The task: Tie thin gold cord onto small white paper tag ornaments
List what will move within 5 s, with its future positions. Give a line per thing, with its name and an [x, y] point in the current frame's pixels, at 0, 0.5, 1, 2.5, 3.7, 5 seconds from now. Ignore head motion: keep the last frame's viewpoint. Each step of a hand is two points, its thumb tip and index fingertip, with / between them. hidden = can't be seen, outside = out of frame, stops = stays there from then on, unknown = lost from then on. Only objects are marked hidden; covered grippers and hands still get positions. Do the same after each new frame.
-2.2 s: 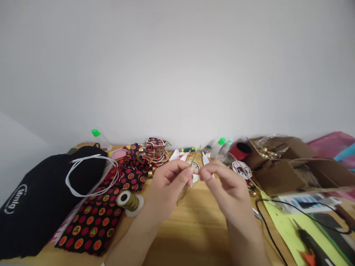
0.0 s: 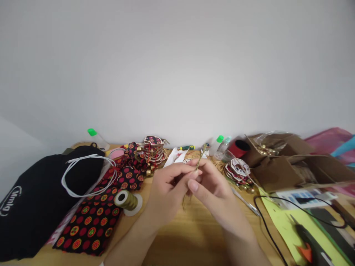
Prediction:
thin gold cord: [196, 169] [199, 169] [202, 172] [200, 165] [206, 166] [210, 164]
left hand: [196, 172]/[201, 182] [197, 173]/[197, 189] [201, 177]/[203, 190] [197, 171]/[199, 184] [200, 168]/[200, 180] [172, 155]/[174, 159]
right hand: [190, 179]/[190, 169] [196, 170]/[193, 168] [204, 166]/[199, 175] [201, 164]/[199, 173] [206, 163]/[206, 174] [215, 161]/[213, 171]

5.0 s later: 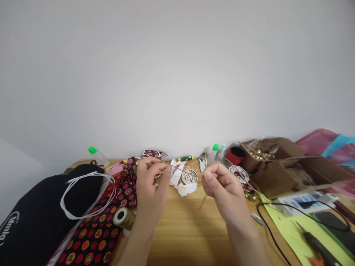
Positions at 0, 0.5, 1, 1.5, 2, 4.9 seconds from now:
thin gold cord: [203, 173] [190, 178] [188, 181] [181, 186] [179, 187] [190, 178]
left hand: [168, 167]/[170, 171] [185, 178]/[192, 180] [189, 178]/[194, 193] [184, 177]/[192, 182] [180, 176]/[189, 180] [190, 171]/[188, 183]
right hand: [205, 170]/[206, 180] [190, 179]/[193, 189] [185, 185]/[189, 195] [179, 189]/[183, 198] [180, 192]/[182, 198] [191, 180]/[190, 185]

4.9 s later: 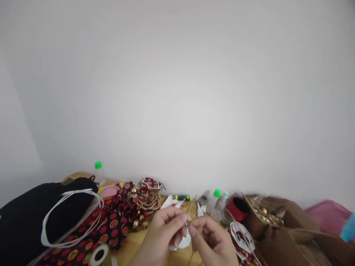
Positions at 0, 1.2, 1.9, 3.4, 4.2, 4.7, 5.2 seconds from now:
thin gold cord: [188, 222] [183, 210] [193, 218] [196, 221] [189, 219] [193, 217] [195, 215]
left hand: [190, 213]/[185, 228] [188, 207]/[188, 217] [191, 221]/[194, 236] [194, 230]/[196, 241] [188, 223]/[189, 236] [189, 217]/[187, 230] [188, 210]/[182, 229]
right hand: [189, 224]/[186, 233] [187, 240]/[184, 249] [196, 220]/[193, 214] [198, 213]/[197, 225] [191, 224]/[186, 219] [195, 215]/[193, 226] [197, 211]/[195, 224]

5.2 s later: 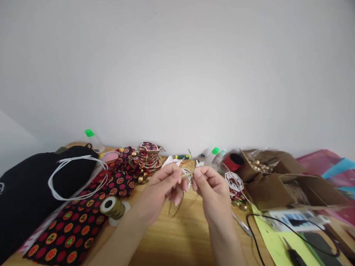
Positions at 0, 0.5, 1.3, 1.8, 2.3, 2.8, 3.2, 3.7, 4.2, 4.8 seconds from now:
thin gold cord: [192, 172] [195, 170] [183, 175] [176, 177] [174, 176] [172, 181] [172, 181] [172, 180] [178, 177] [184, 173]
left hand: [184, 169]/[178, 185] [190, 181]/[190, 194] [183, 173]/[184, 187] [180, 170]/[182, 189] [180, 169]/[183, 185] [177, 170]/[186, 178] [177, 170]/[186, 178] [177, 170]/[186, 177] [178, 166]/[183, 189] [186, 174]/[186, 189]
right hand: [195, 169]/[193, 180] [199, 166]/[197, 177] [181, 176]/[181, 188] [176, 179]/[176, 194] [174, 180]/[176, 197] [173, 186]/[173, 193] [174, 185]/[174, 190] [174, 186]/[176, 191] [179, 181]/[180, 188] [184, 178]/[182, 182]

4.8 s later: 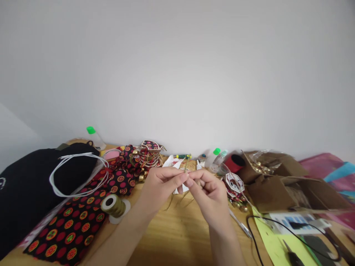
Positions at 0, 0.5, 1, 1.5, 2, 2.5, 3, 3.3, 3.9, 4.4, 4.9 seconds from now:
thin gold cord: [186, 173] [181, 168] [180, 166] [178, 167] [180, 167] [190, 175] [187, 176] [188, 175] [195, 177] stops
left hand: [188, 174]/[188, 190] [184, 171]/[183, 184] [186, 169]/[183, 180] [185, 167]/[184, 177] [186, 169]/[182, 183] [192, 178]/[191, 192] [190, 178]/[188, 191] [189, 178]/[187, 192] [193, 182]/[194, 194] [192, 182]/[193, 193] [191, 182]/[192, 191]
right hand: [187, 178]/[184, 182] [193, 173]/[186, 176] [189, 181]/[188, 188] [176, 202]/[180, 217] [194, 169]/[189, 165] [198, 169]/[190, 168] [188, 172]/[184, 178] [189, 172]/[187, 180] [198, 168]/[196, 179] [197, 168]/[188, 170] [198, 166]/[188, 170]

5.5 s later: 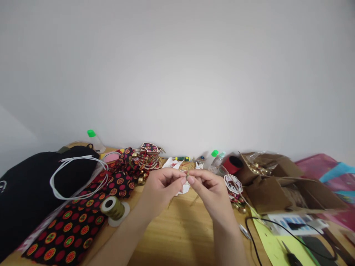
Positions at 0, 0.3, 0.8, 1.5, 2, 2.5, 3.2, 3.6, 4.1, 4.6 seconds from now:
thin gold cord: [186, 174] [187, 175] [188, 175] [194, 173] [195, 174] [196, 173] [187, 173] [186, 174] [186, 175] [183, 175]
left hand: [186, 179]/[186, 187] [186, 180]/[188, 185] [186, 178]/[185, 190] [191, 176]/[184, 190] [193, 187]/[191, 197] [190, 182]/[186, 193] [183, 172]/[188, 174] [187, 175]/[190, 185] [189, 176]/[182, 195] [187, 176]/[196, 184]
right hand: [187, 177]/[185, 176] [187, 177]/[184, 177] [190, 177]/[188, 183] [195, 170]/[195, 177] [197, 168]/[196, 178] [200, 169]/[199, 178] [188, 175]/[189, 184] [183, 179]/[183, 189] [184, 181]/[182, 190] [181, 183]/[183, 193]

